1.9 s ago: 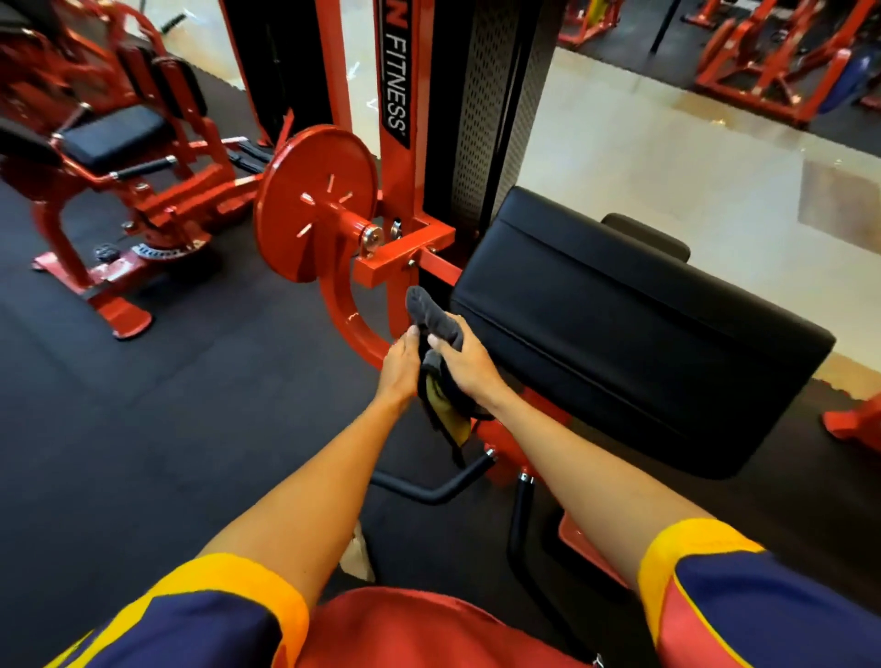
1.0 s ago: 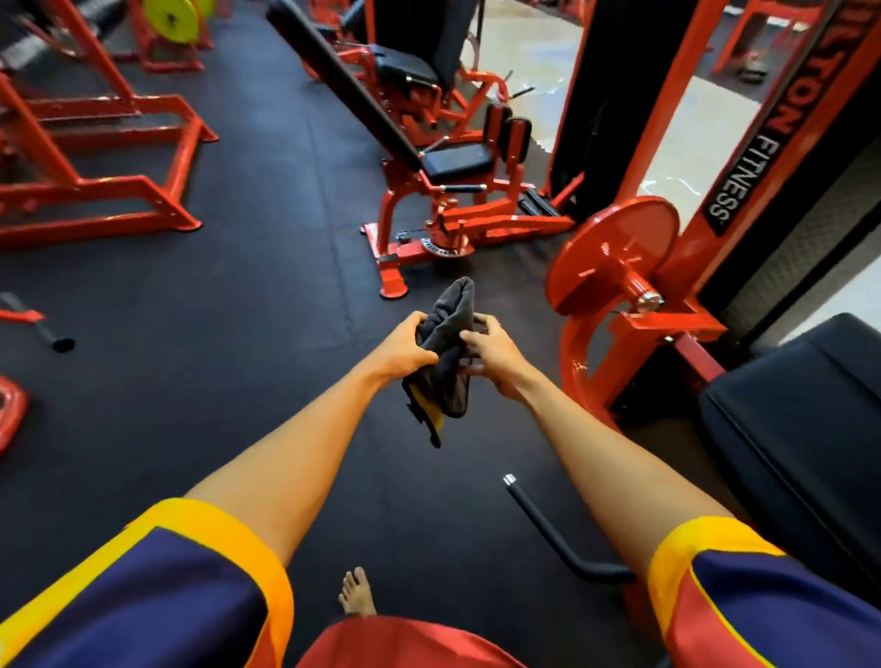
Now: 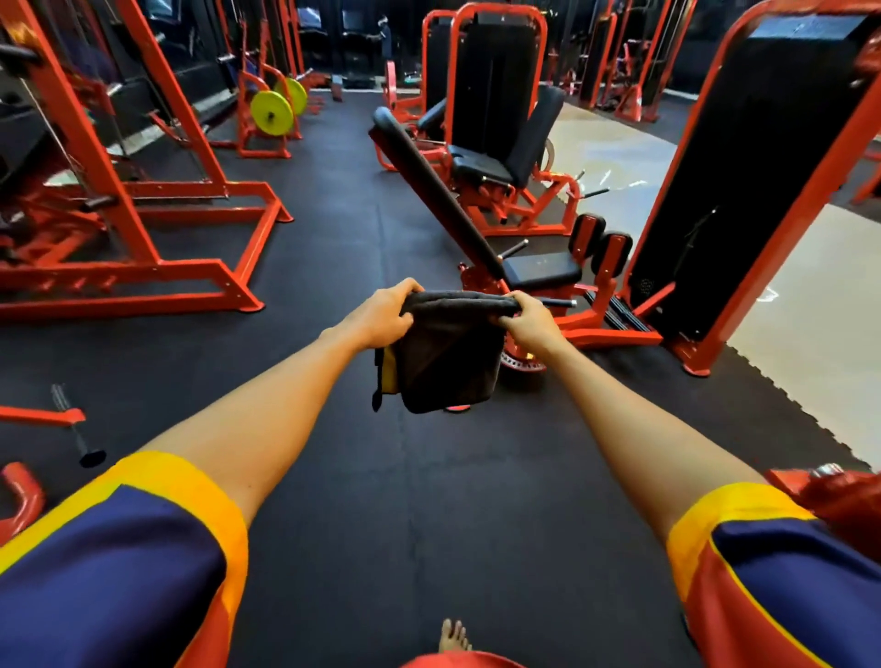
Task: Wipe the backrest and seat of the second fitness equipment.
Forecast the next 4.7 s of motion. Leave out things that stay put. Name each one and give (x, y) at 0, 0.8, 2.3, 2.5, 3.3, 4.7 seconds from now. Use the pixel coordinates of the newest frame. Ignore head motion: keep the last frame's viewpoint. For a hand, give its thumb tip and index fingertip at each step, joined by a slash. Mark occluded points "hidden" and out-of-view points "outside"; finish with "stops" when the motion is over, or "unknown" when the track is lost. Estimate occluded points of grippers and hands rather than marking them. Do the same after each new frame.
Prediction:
gray and yellow cleaning cloth: (443, 347) (443, 213) (413, 135) (408, 131) (399, 126) (407, 139)
left hand: (408, 314)/(423, 301) (417, 186)/(420, 180) (390, 135)/(380, 127) (396, 137)/(384, 128) (386, 121)/(373, 117) (375, 111)/(369, 113)
right hand: (495, 323)/(497, 312) (468, 208)/(472, 197) (414, 104)/(406, 102) (400, 99)/(393, 97) (387, 113)/(377, 104) (402, 121)/(396, 120)

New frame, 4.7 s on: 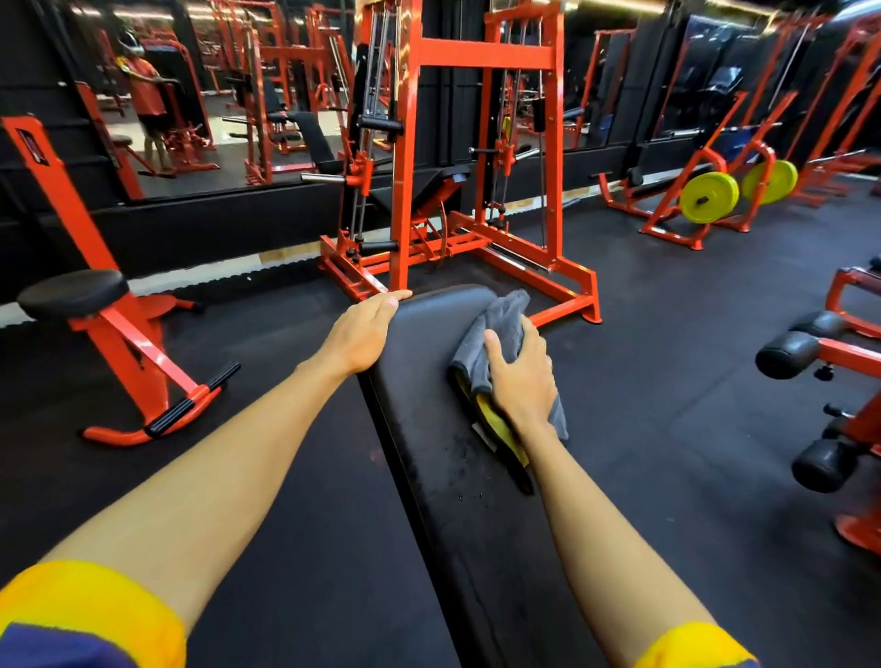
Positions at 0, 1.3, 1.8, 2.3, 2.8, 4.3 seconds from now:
gray and yellow cleaning cloth: (498, 372) (464, 368) (415, 430) (423, 456) (428, 451) (516, 434)
left hand: (387, 299)/(408, 293) (386, 307)/(414, 294) (385, 306)/(417, 295) (384, 305)/(416, 297) (383, 304)/(415, 297) (466, 391)/(475, 343)
right hand: (491, 335)/(518, 320) (437, 332)/(473, 306) (372, 402)/(410, 357) (384, 429)/(422, 390) (400, 423)/(440, 384) (478, 408)/(508, 370)

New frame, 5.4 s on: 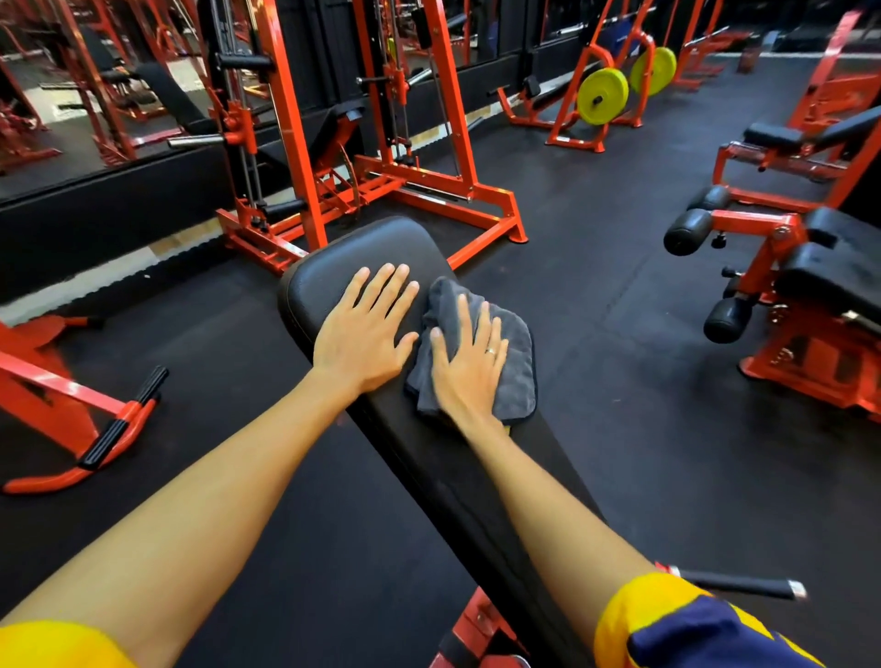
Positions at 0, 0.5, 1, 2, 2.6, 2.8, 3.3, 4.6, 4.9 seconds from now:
gray and yellow cleaning cloth: (475, 353) (461, 379) (438, 416) (490, 480) (516, 451) (504, 419) (520, 408) (497, 455) (540, 518)
left hand: (413, 327)/(406, 276) (393, 328)/(386, 272) (390, 348)/(396, 299) (386, 357)/(397, 312) (418, 371)/(431, 324) (428, 369)/(441, 324) (463, 385)/(463, 330) (464, 383)/(472, 339) (460, 401)/(474, 362)
right hand: (435, 334)/(463, 302) (424, 354)/(455, 328) (412, 378)/(451, 360) (466, 448)/(503, 433) (496, 418)/(525, 398) (476, 385)/(508, 359) (512, 367)/(523, 365) (469, 428)/(510, 408) (528, 494)/(564, 498)

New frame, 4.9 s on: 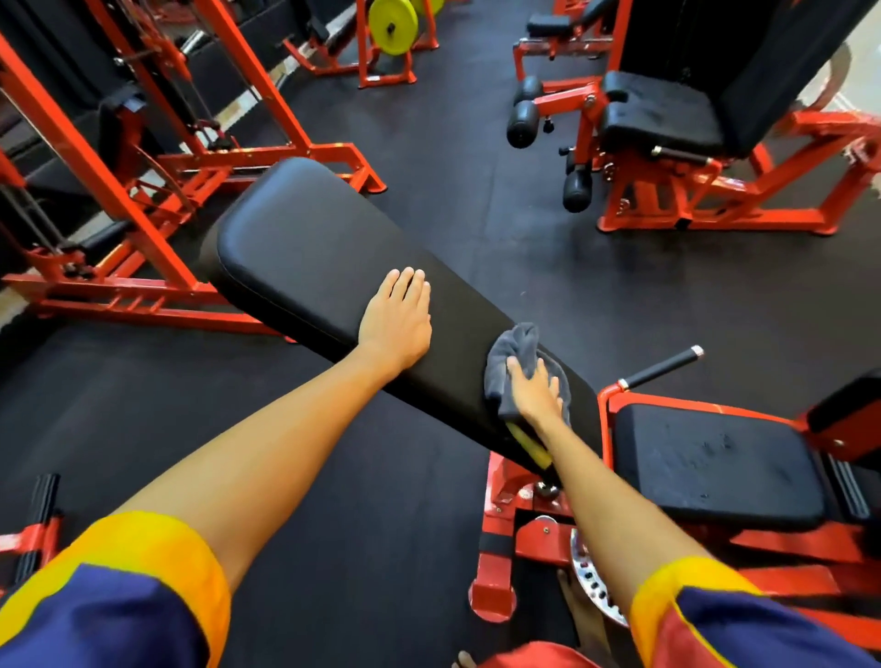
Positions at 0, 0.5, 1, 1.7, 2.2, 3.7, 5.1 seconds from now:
gray and yellow cleaning cloth: (523, 383) (526, 435) (515, 424) (527, 414) (527, 399) (518, 336) (578, 464)
left hand: (425, 310)/(420, 273) (440, 340)/(440, 302) (443, 341)/(441, 303) (452, 338)/(451, 298) (463, 332)/(461, 293) (492, 330)/(479, 290) (502, 389)/(502, 354)
right hand: (507, 367)/(533, 360) (483, 448)/(525, 406) (484, 429)/(519, 391) (504, 402)/(541, 383) (501, 394)/(528, 368) (505, 307)/(511, 319) (571, 453)/(604, 460)

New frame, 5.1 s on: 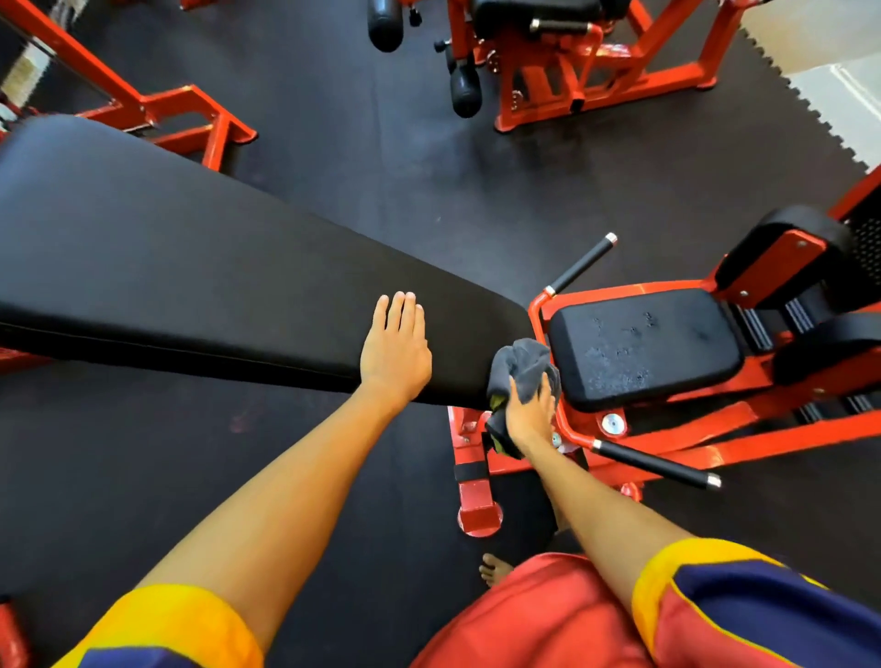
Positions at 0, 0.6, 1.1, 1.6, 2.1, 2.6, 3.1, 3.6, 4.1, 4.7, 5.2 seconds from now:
gray and yellow cleaning cloth: (520, 386) (521, 378) (508, 367) (494, 359) (496, 324) (495, 308) (488, 299) (492, 305) (518, 323) (531, 322) (526, 318)
left hand: (422, 338)/(414, 299) (421, 339)/(414, 302) (421, 340)/(414, 304) (441, 336)/(427, 298) (447, 320)/(437, 292) (458, 302)/(449, 272) (461, 300)/(451, 267) (460, 301)/(452, 268) (458, 305)/(448, 274) (478, 330)/(471, 297) (481, 330)/(472, 295)
right hand: (510, 379)/(544, 373) (512, 368)/(533, 381) (497, 363)/(522, 367) (467, 360)/(487, 330) (468, 303)/(489, 291) (476, 279)/(488, 279) (466, 262)/(474, 282) (471, 271)/(481, 288) (505, 290)/(525, 300) (518, 305)/(533, 315) (516, 301)/(532, 309)

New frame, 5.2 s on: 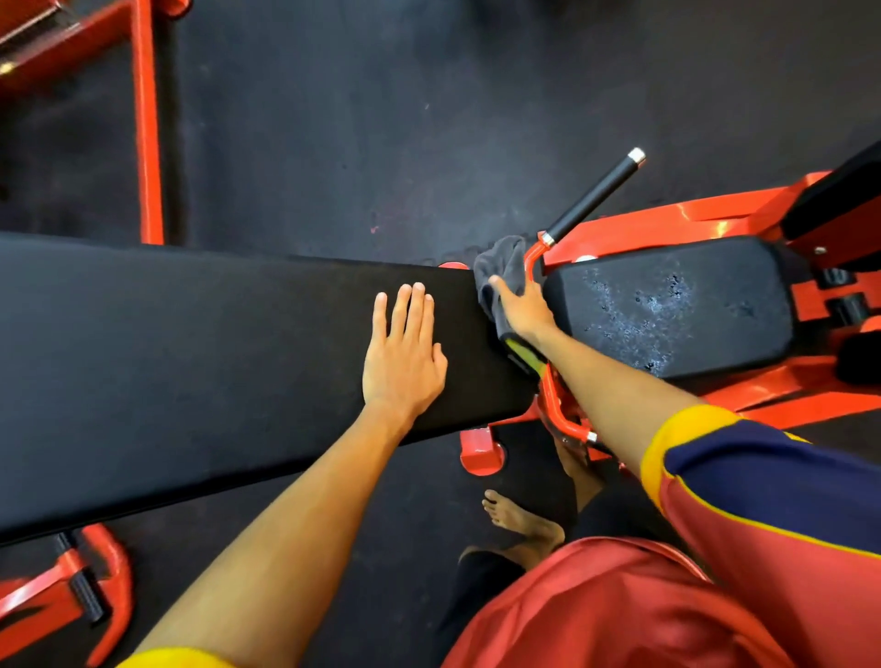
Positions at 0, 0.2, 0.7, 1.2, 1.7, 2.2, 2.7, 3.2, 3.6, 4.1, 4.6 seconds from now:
gray and yellow cleaning cloth: (508, 292) (512, 294) (511, 318) (527, 366) (522, 370) (511, 430) (565, 440) (627, 357) (614, 311) (605, 327) (610, 349)
left hand: (435, 342)/(422, 293) (436, 343)/(422, 293) (434, 343)/(421, 296) (446, 377)/(434, 330) (454, 402)/(437, 355) (512, 406)/(481, 386) (535, 402)/(531, 386) (560, 345)/(561, 354) (533, 342)/(514, 305) stops
right hand: (491, 277)/(518, 274) (495, 280)/(523, 278) (488, 304)/(524, 290) (525, 349)/(541, 356) (522, 362)/(535, 363) (489, 429)/(504, 390) (560, 422)/(587, 370) (622, 375)/(599, 314) (578, 378)/(554, 330) (596, 401)/(562, 369) (615, 414)/(573, 389)

